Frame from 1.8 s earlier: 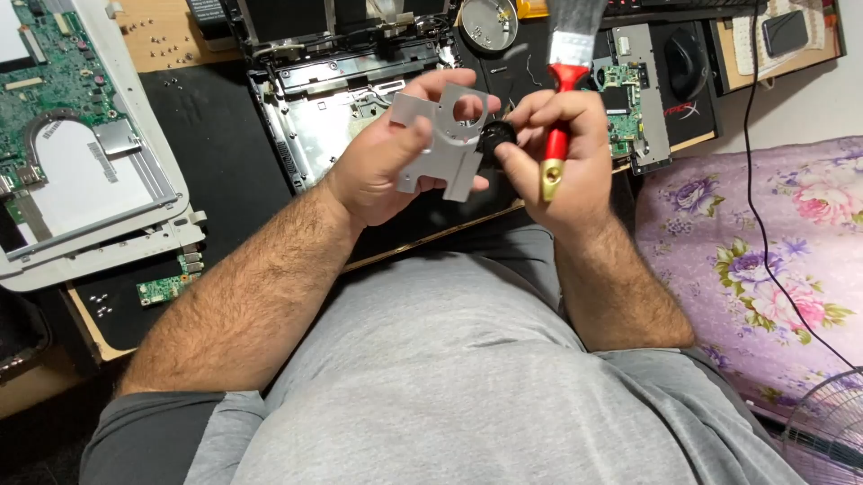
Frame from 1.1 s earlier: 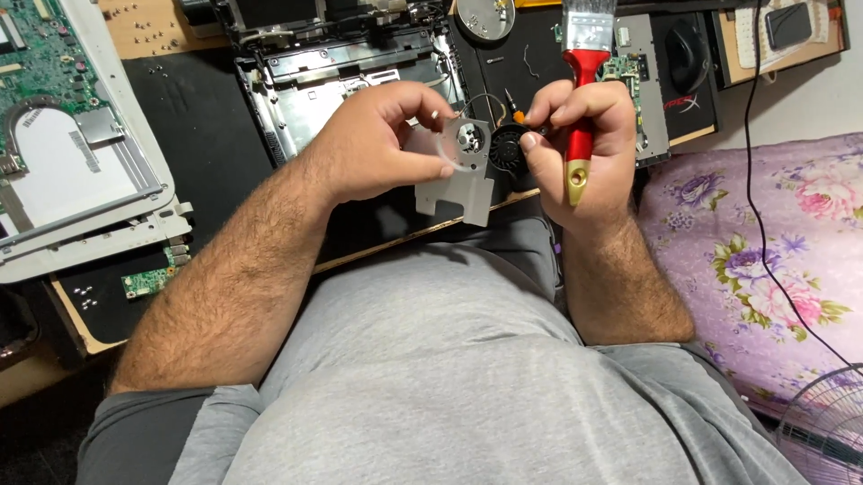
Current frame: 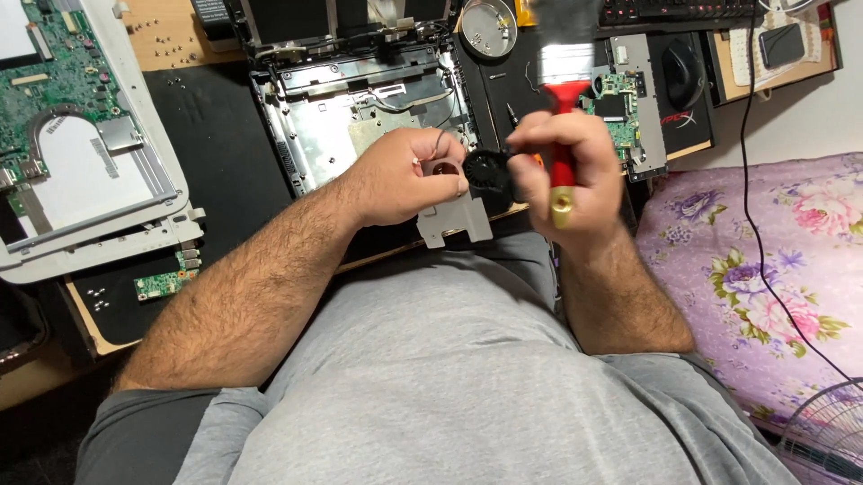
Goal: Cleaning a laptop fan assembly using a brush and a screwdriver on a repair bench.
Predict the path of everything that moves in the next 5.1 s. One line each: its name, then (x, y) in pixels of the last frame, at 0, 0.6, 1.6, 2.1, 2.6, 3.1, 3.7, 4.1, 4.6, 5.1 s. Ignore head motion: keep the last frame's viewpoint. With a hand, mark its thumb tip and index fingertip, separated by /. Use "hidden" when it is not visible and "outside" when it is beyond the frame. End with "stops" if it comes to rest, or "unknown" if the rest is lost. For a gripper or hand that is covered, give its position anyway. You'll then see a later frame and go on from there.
silver metal fan cover plate: (453, 212) (456, 205) (455, 216) (454, 212) (454, 215) (458, 221) (455, 217) (456, 208) (435, 217) (426, 179)
black laptop blower fan: (488, 172) (477, 152) (474, 163) (477, 160) (475, 163) (476, 169) (473, 169) (469, 142) (456, 147) (436, 106)
red-handled paintbrush: (565, 102) (569, 178) (547, 186) (606, 176) (581, 176) (549, 194) (548, 185) (635, 170) (584, 169) (526, 212)
left hand: (459, 181)/(465, 177) (455, 175)/(460, 173) (457, 184)/(455, 179) (450, 173)/(431, 169) (448, 176)/(438, 171) (452, 183)/(442, 179) (456, 182)/(450, 178) (449, 161)/(444, 157) (433, 162)/(442, 156) (416, 131)/(421, 118)
right hand: (506, 157)/(524, 138) (560, 185)/(565, 178) (541, 192)/(539, 189) (609, 176)/(607, 164) (573, 179)/(574, 180) (551, 203)/(548, 200) (553, 210)/(544, 194) (667, 188)/(666, 165) (613, 177)/(608, 161) (550, 218)/(546, 213)

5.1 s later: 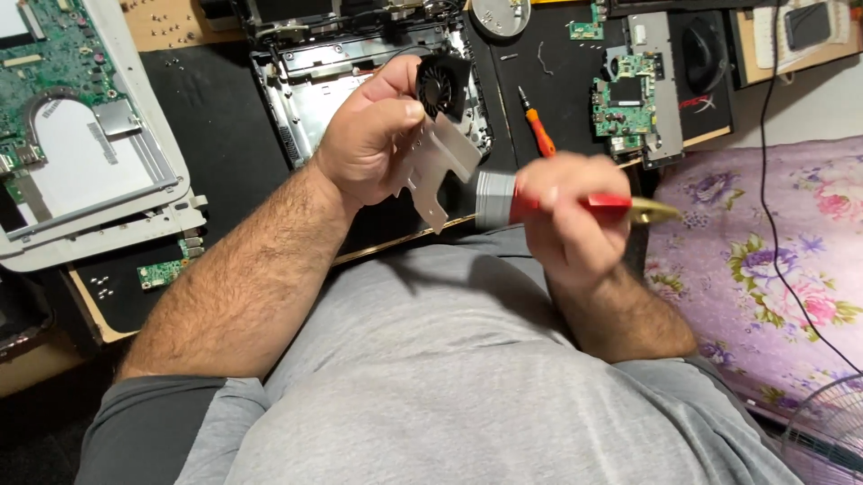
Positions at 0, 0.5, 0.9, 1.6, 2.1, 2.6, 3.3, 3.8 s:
silver metal fan cover plate: (431, 164) (433, 114) (433, 108) (439, 122) (447, 126) (450, 127) (452, 122) (435, 102)
black laptop blower fan: (442, 86) (400, 37) (396, 32) (415, 53) (423, 57) (428, 62) (432, 54) (418, 29)
red-handled paintbrush: (537, 201) (700, 97) (598, 92) (576, 51) (585, 90) (572, 67) (569, 58) (567, 50)
orange and red screwdriver: (538, 128) (538, 128) (538, 128) (538, 128) (538, 128) (538, 128) (577, 39) outside
left hand: (421, 113)/(427, 99) (394, 73)/(389, 68) (391, 68)/(388, 60) (402, 86)/(398, 76) (409, 91)/(403, 82) (414, 92)/(411, 81) (420, 88)/(416, 81) (405, 66)/(394, 62)
right hand: (562, 207)/(558, 201) (699, 144)/(706, 123) (615, 142)/(609, 121) (592, 88)/(579, 88) (606, 130)/(595, 124) (567, 122)/(570, 96) (580, 73)/(560, 69) (499, 26)/outside

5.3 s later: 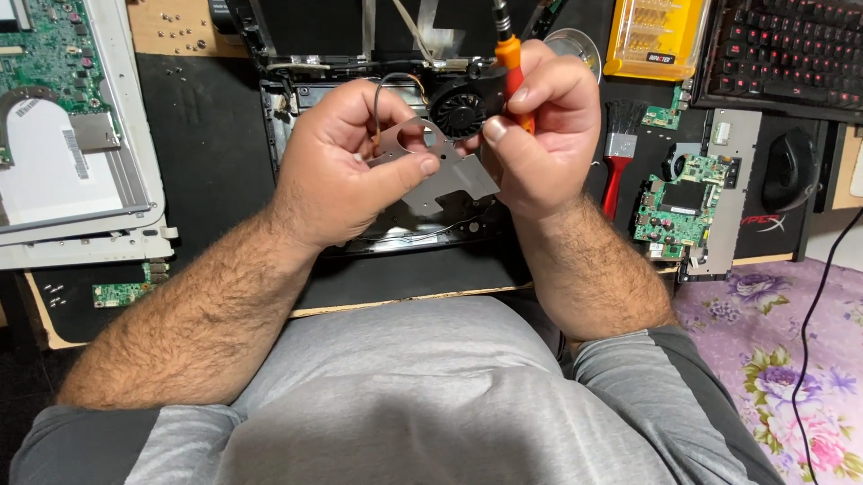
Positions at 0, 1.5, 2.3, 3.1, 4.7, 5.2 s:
silver metal fan cover plate: (438, 175) (437, 161) (443, 172) (439, 176) (389, 137) (393, 141)
black laptop blower fan: (467, 108) (454, 129) (461, 129) (448, 138) (397, 95) (404, 98)
orange and red screwdriver: (512, 65) (474, 74) (476, 82) (462, 95) (491, 155) (485, 150)
left hand: (433, 158)/(412, 135) (433, 140)/(410, 128) (428, 157)/(419, 95) (420, 162)/(396, 125) (374, 104)/(363, 93) (380, 113)/(371, 94)
right hand: (489, 119)/(521, 105) (481, 112)/(479, 87) (478, 129)/(492, 81) (471, 132)/(476, 96) (476, 155)/(487, 132) (467, 150)/(480, 133)

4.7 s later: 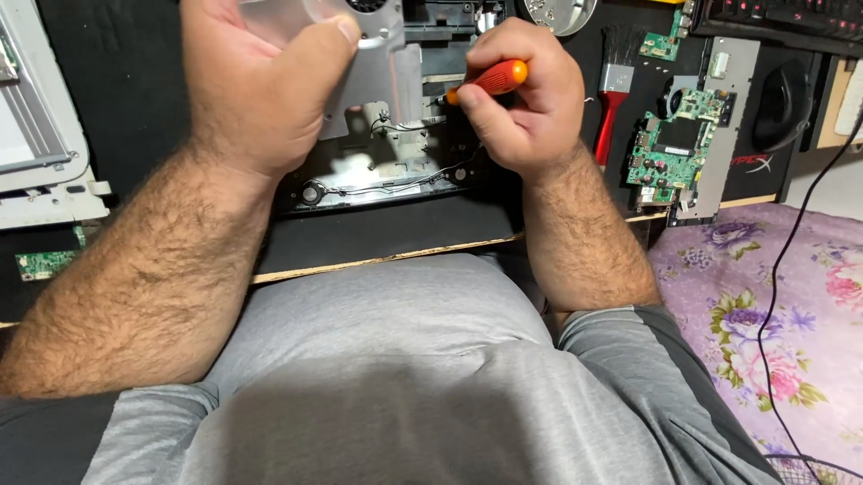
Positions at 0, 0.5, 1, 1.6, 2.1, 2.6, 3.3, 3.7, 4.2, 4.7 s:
silver metal fan cover plate: (361, 61) (366, 67) (368, 68) (414, 106) (432, 119) (430, 123) (429, 129) (425, 129) (403, 103) (420, 111)
black laptop blower fan: (368, 4) (378, 8) (379, 8) (434, 48) (454, 72) (454, 78) (452, 85) (448, 91) (442, 77) (478, 145)
orange and red screwdriver: (483, 85) (475, 81) (479, 81) (576, 32) (551, 89) (523, 106) (511, 116) (507, 128) (629, 31) (515, 76)
left hand: (341, 17)/outside (349, 29)/(335, 1) (351, 30)/(336, 26) (414, 91)/(410, 47) (416, 130)/(422, 76) (418, 136)/(422, 82) (439, 140)/(419, 86) (427, 131)/(422, 90) (416, 105)/(427, 66) (426, 133)/(418, 130)
right hand: (465, 86)/(477, 57) (454, 82)/(468, 61) (458, 82)/(471, 57) (593, 35)/outside (565, 98)/(607, 53) (520, 127)/(554, 71) (507, 137)/(539, 84) (494, 151)/(515, 104) (633, 105)/(675, 58) (491, 163)/(547, 136)

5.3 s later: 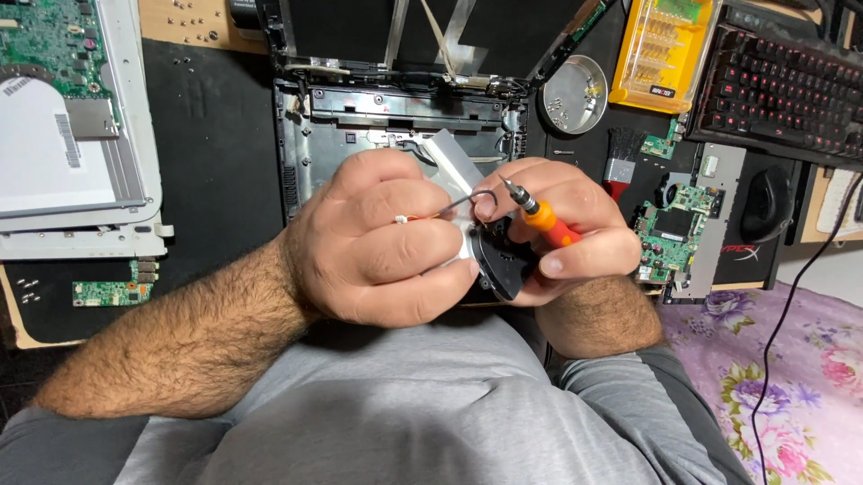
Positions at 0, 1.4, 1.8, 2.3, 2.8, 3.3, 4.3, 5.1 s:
silver metal fan cover plate: (456, 195) (456, 206) (455, 203) (457, 210) (443, 212) (422, 164) (451, 198) (457, 207)
black laptop blower fan: (504, 261) (505, 272) (508, 268) (505, 258) (494, 207) (453, 131) (482, 161) (488, 172)
orange and red screwdriver: (543, 220) (531, 235) (519, 219) (503, 190) (465, 161) (552, 132) (552, 228) (539, 226)
left hand: (459, 247)/(463, 270) (461, 261)/(463, 283) (458, 258)/(461, 280) (464, 250)/(463, 257) (450, 214)/(447, 210) (424, 156)/(420, 114) (462, 199)/(463, 146) (455, 214)/(468, 162)
right hand: (497, 288)/(558, 264) (515, 294)/(527, 274) (510, 284)/(503, 260) (525, 277)/(494, 235) (459, 219)/(474, 195) (542, 165)/(560, 147) (544, 258)/(644, 236) (534, 250)/(607, 246)

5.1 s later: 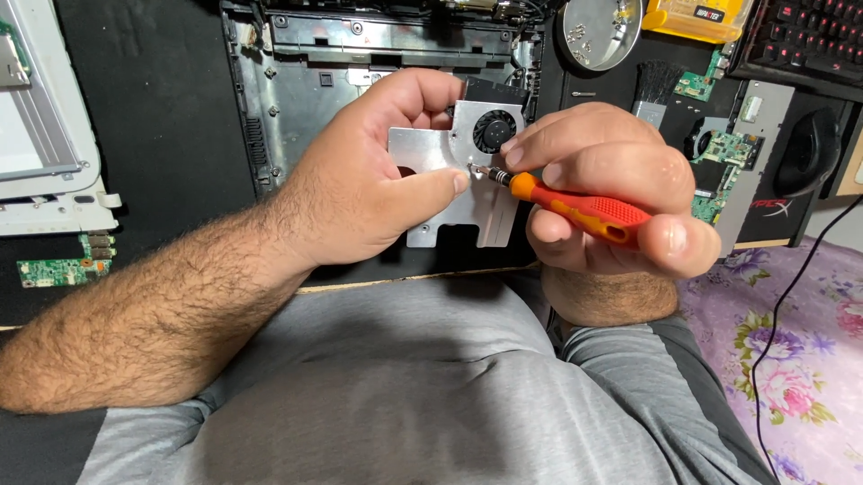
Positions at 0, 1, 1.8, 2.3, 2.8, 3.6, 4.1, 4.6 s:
silver metal fan cover plate: (456, 168) (446, 162) (439, 154) (448, 163) (452, 164) (453, 165) (448, 163) (448, 169)
black laptop blower fan: (494, 124) (480, 118) (477, 108) (480, 115) (483, 117) (484, 118) (477, 115) (476, 125)
orange and red screwdriver: (560, 203) (511, 200) (491, 231) (519, 187) (522, 203) (517, 206) (505, 223) (499, 222)
left hand: (453, 177)/(469, 112) (462, 172)/(475, 92) (461, 162)/(464, 94) (447, 169)/(466, 91) (452, 172)/(468, 101) (453, 170)/(469, 100) (452, 169)/(465, 100) (456, 181)/(469, 111)
right hand: (550, 230)/(656, 237) (544, 222)/(500, 161) (522, 301)/(469, 192) (540, 220)/(590, 217) (535, 229)/(590, 241) (528, 228)/(571, 247) (488, 227)/(510, 266) (483, 255)/(494, 203)

